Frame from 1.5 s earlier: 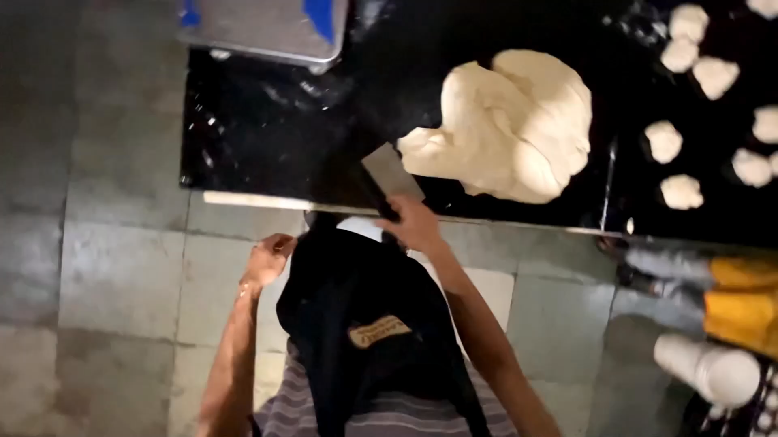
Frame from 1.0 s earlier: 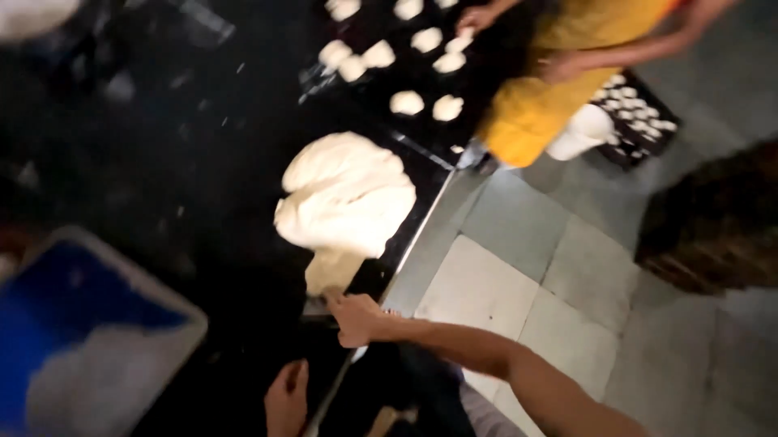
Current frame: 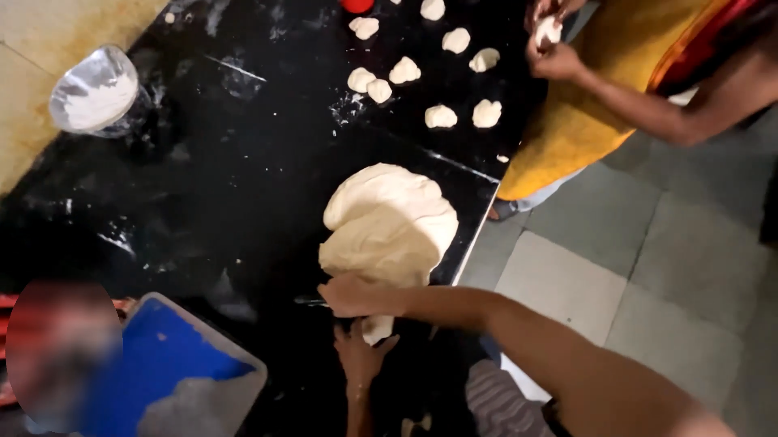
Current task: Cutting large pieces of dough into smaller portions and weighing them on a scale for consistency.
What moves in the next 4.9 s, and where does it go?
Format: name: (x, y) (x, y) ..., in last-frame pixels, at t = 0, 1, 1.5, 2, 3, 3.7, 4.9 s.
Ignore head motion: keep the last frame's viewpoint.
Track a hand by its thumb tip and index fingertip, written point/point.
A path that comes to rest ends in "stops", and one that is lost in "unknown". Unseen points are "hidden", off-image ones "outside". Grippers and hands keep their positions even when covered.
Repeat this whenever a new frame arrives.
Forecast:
metal dough scraper with black handle: (316, 300) (347, 284) (347, 284) (347, 284) (347, 284) (356, 278) (374, 296)
large mass of dough: (389, 233) (388, 231) (388, 233) (390, 232) (387, 222) (396, 218) (398, 232)
left hand: (393, 338)/(357, 315) (383, 335)/(369, 328) (384, 334)/(369, 329) (384, 334)/(368, 328) (387, 335)/(356, 318) (396, 330)/(391, 327) (243, 374)/(212, 365)
right hand: (335, 304)/(333, 296) (443, 252)/(435, 206) (444, 257)/(428, 213) (437, 247)/(415, 225) (393, 260)/(378, 245) (370, 282)/(370, 263) (387, 297)/(377, 274)

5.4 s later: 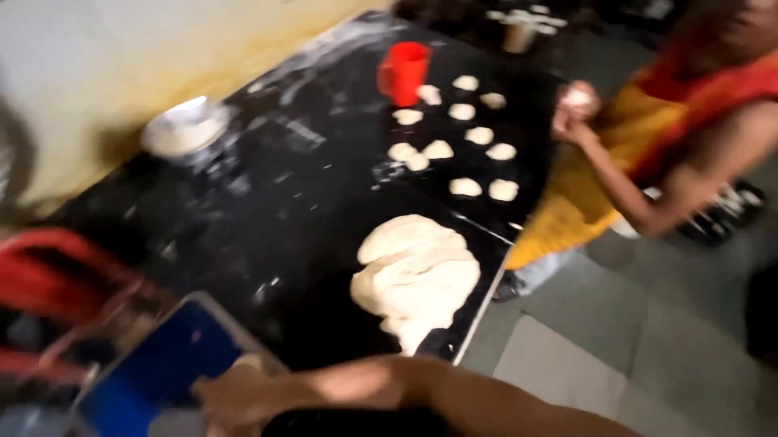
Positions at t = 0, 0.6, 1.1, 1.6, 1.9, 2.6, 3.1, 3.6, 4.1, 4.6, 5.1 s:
metal dough scraper with black handle: (356, 363) (329, 392) (421, 332) (504, 238) (445, 263) (468, 264) (490, 262) (525, 223) (492, 225) (358, 313) (147, 435)
small dough portion: (247, 363) (247, 363) (247, 363) (247, 363) (247, 363) (247, 363) (247, 363) (247, 363) (247, 363) (247, 363) (199, 421)
right hand: (226, 394)/(229, 380) (345, 396)/(332, 377) (430, 339)/(435, 324) (495, 244)/(507, 242) (457, 277)/(462, 269) (470, 275)/(481, 272) (485, 264)/(499, 261) (527, 238)/(539, 216) (497, 233)/(490, 214) (361, 319)/(367, 300) (159, 429)/(160, 398)

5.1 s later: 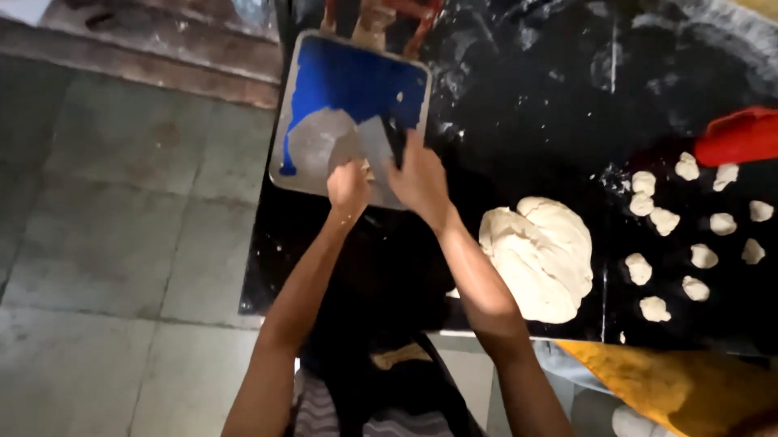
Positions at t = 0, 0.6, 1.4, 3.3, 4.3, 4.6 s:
metal dough scraper with black handle: (381, 152) (463, 312) (458, 254) (522, 371) (537, 315) (484, 239)
large mass of dough: (539, 259) (539, 259) (539, 259) (539, 259) (520, 277) (524, 302)
small dough portion: (366, 170) (378, 173) (394, 160) hidden hidden hidden
left hand: (368, 170)/(369, 164) (457, 264)/(457, 261) (376, 168)/(374, 165) unknown
right hand: (387, 158)/(404, 141) (466, 314)/(476, 297) (459, 261)/(472, 245) (519, 384)/(530, 379) (533, 326)/(549, 316) (479, 262)/(494, 247)

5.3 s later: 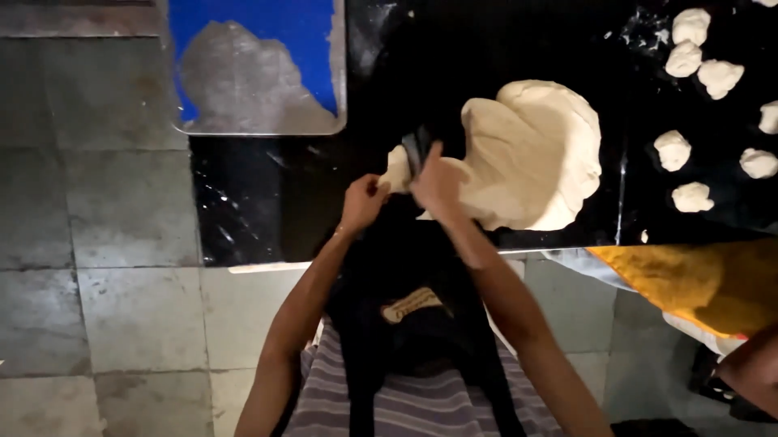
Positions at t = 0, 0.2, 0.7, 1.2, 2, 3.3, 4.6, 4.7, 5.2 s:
metal dough scraper with black handle: (416, 154) (419, 154) (367, 110) (311, 121) hidden (427, 227) hidden hidden (418, 220)
small dough portion: (396, 170) (388, 150) (275, 68) (277, 83) stops
left hand: (388, 186)/(385, 184) (380, 151)/(376, 145) (284, 97)/(279, 80) (320, 161)/(313, 159) (449, 152)/(434, 122) (387, 117)/(396, 109) (559, 171)/(557, 170) (554, 181)/(556, 179) (365, 116)/(368, 104)
right hand: (423, 169)/(450, 137) (417, 167)/(443, 142) (372, 128)/(384, 103) (324, 125)/(326, 104) (435, 214)/(442, 180) (436, 232)/(441, 224) (415, 235)/(419, 224) (413, 232)/(418, 222) (426, 232)/(426, 220)

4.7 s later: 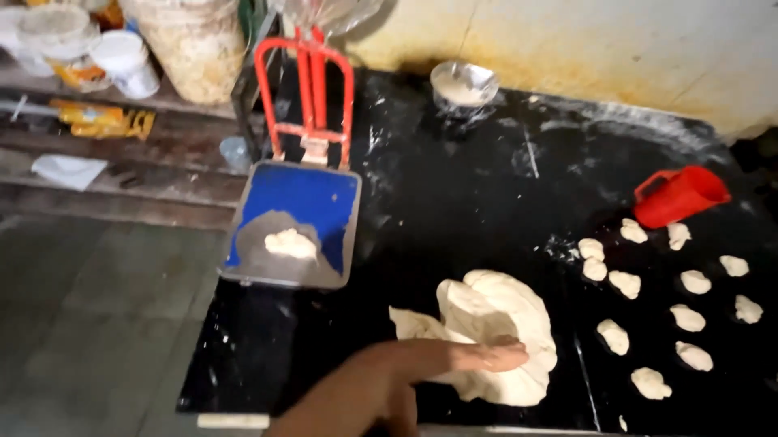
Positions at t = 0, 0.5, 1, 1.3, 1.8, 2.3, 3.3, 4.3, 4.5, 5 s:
metal dough scraper with black handle: hidden (389, 385) (390, 383) (393, 398) outside (463, 389) (404, 327) outside outside (456, 374)
large mass of dough: (496, 330) (496, 330) (496, 330) (496, 330) (496, 330) (476, 326) (507, 346) (507, 346) (507, 346) (472, 338)
small dough portion: (291, 244) (291, 244) (326, 267) (403, 305) (699, 356) stops
small dough portion: hidden hidden hidden hidden hidden hidden (327, 253) (454, 289) (623, 330) (623, 330)
left hand: (513, 362)/(514, 362) (354, 277)/(358, 269) (333, 274)/(325, 262) (412, 310)/(426, 288) (610, 423)/(635, 380) (377, 337)/(385, 326) (319, 252)/(309, 225) (529, 328)/(510, 293) (558, 388)/(582, 338) (398, 356)/(400, 347)
right hand: (382, 408)/(388, 399) (395, 398)/(396, 386) (394, 394)/(402, 384) (398, 414)/(409, 400) outside (462, 395)/(478, 384) (403, 338)/(411, 324) outside outside (453, 378)/(471, 363)

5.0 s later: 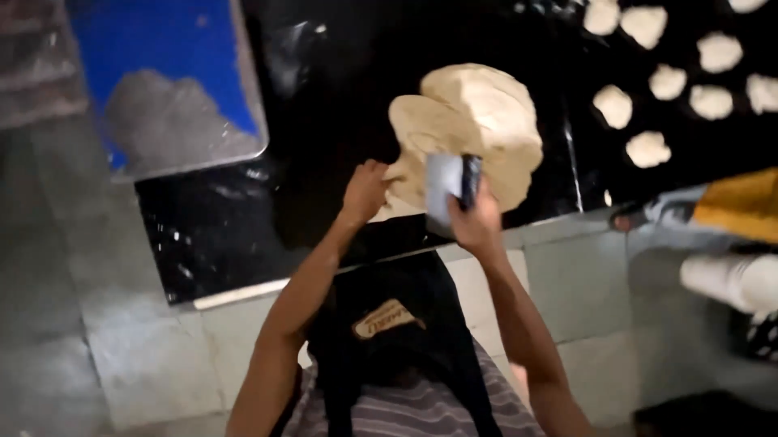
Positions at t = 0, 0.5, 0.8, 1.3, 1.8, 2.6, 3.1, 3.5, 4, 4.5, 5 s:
metal dough scraper with black handle: (452, 188) (395, 152) (415, 133) (242, 116) (353, 193) (410, 226) (444, 246) (474, 226) (405, 82) (366, 144) (371, 172)
large mass of dough: (468, 140) (486, 135) (486, 135) (486, 135) (486, 135) (486, 135) (486, 135) (486, 135) (478, 147) (452, 130) (452, 130)
small dough portion: hidden (252, 116) (249, 116) (267, 126) (262, 119) (245, 119) (326, 192) outside stops
small dough portion: hidden hidden hidden hidden hidden hidden hidden hidden hidden (342, 173) (213, 106)
left hand: (390, 179)/(390, 168) (256, 130)/(219, 108) (213, 185)/(186, 155) (269, 125)/(269, 129) (290, 188)/(279, 165) (318, 112)/(297, 85) (335, 188)/(341, 145) (472, 68)/(472, 28) (395, 112)/(388, 122) (345, 177)/(339, 176) (208, 55)/outside
right hand: (449, 194)/(469, 171) (396, 140)/(411, 108) (408, 132)/(434, 117) (254, 125)/(245, 73) (367, 202)/(362, 167) (409, 217)/(408, 193) (443, 261)/(455, 242) (468, 230)/(491, 217) (414, 95)/(422, 74) (368, 150)/(386, 116) (373, 169)/(382, 153)

